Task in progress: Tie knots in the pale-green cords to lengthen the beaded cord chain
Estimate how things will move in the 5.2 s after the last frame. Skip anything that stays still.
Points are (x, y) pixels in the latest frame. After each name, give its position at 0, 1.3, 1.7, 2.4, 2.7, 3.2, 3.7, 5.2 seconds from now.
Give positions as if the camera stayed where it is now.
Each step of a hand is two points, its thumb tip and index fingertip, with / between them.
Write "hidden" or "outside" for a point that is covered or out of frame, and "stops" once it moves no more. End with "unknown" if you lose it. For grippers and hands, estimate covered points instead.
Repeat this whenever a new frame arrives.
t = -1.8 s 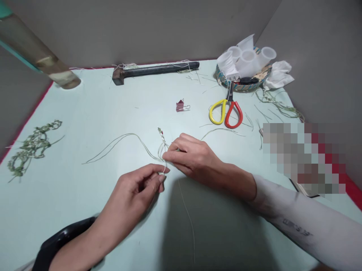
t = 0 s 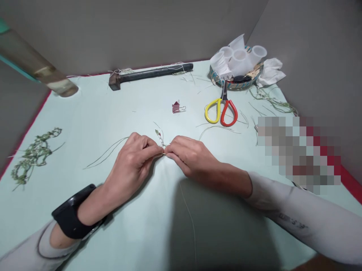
left hand: (156, 150)/(165, 157) (159, 150)/(163, 154) (161, 157)/(158, 160) (151, 168)/(149, 179) unknown
right hand: (166, 152)/(165, 158) (166, 153)/(163, 158) (166, 152)/(164, 159) (166, 153)/(165, 160) (166, 153)/(165, 160) (165, 154)/(163, 159) (171, 157)/(172, 167) (168, 161)/(169, 170)

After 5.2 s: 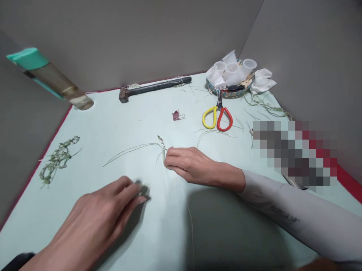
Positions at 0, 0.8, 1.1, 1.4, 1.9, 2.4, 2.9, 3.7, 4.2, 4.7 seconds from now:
right hand: (170, 164)/(170, 172) (169, 165)/(165, 170) (168, 161)/(162, 162) (165, 165)/(161, 158) (170, 151)/(170, 142) (170, 155)/(176, 155) (182, 169)/(174, 176) (164, 126)/(159, 124) (167, 158)/(165, 162) (171, 156)/(168, 164)

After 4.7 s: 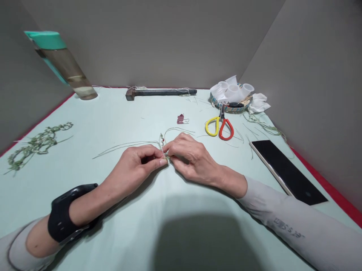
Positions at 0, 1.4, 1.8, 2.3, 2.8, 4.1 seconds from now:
left hand: (167, 159)/(163, 168) (167, 160)/(162, 169) (165, 159)/(161, 167) (167, 158)/(165, 160) (168, 157)/(167, 164) (165, 158)/(160, 160)
right hand: (173, 155)/(169, 163) (173, 155)/(172, 166) (172, 157)/(174, 161) (171, 160)/(171, 151) (171, 157)/(170, 150) (166, 158)/(167, 166)

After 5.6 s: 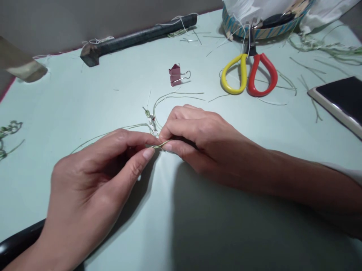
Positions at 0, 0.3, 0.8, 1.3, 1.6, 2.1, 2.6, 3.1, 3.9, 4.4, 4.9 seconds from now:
pale-green beaded cord chain: (158, 143) (157, 145) (154, 145) (158, 149) (159, 151) (162, 153) (156, 140) (154, 132) (153, 136) (151, 134) (154, 138)
left hand: (153, 149)/(159, 148) (155, 150)/(159, 157) (155, 151)/(153, 160) (158, 155)/(159, 168) (159, 157)/(159, 167) (156, 157)/(160, 167) (146, 157)/(149, 163) (143, 160)/(150, 179) (146, 181)/(161, 190) (145, 195)/(169, 182) unknown
right hand: (166, 140)/(167, 153) (168, 138)/(167, 150) (156, 152)/(168, 158) (199, 149)/(194, 163) (230, 147)/(216, 155) (177, 164)/(176, 170) (190, 124)/(192, 133) (172, 88)/(164, 92) (240, 177)/(229, 198) (167, 127)/(155, 135) (164, 131)/(159, 139)

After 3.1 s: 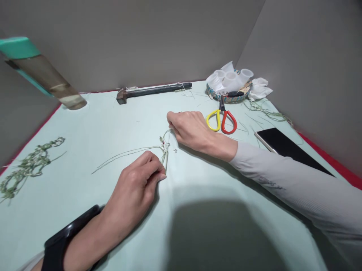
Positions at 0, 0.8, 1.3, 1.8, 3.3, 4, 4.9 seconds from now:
left hand: (159, 168)/(162, 182) (160, 183)/(167, 193) (158, 193)/(173, 186) unknown
right hand: (178, 125)/(171, 125) (220, 184)/(213, 199) (175, 149)/(166, 153) (171, 151)/(167, 156) (171, 148)/(171, 157) (179, 148)/(173, 160) (189, 169)/(174, 161)

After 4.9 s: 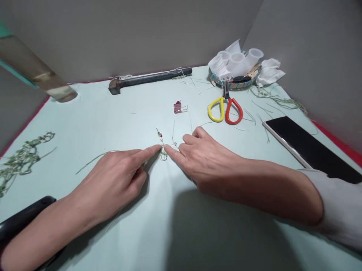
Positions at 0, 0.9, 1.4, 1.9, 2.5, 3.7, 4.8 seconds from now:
left hand: (140, 166)/(161, 148) (135, 194)/(162, 169) (134, 217)/(166, 189) (131, 173)/(148, 159) (160, 149)/(154, 161) (158, 148)/(156, 158) (162, 153)/(161, 158)
right hand: (189, 164)/(172, 155) (215, 194)/(208, 204) unknown

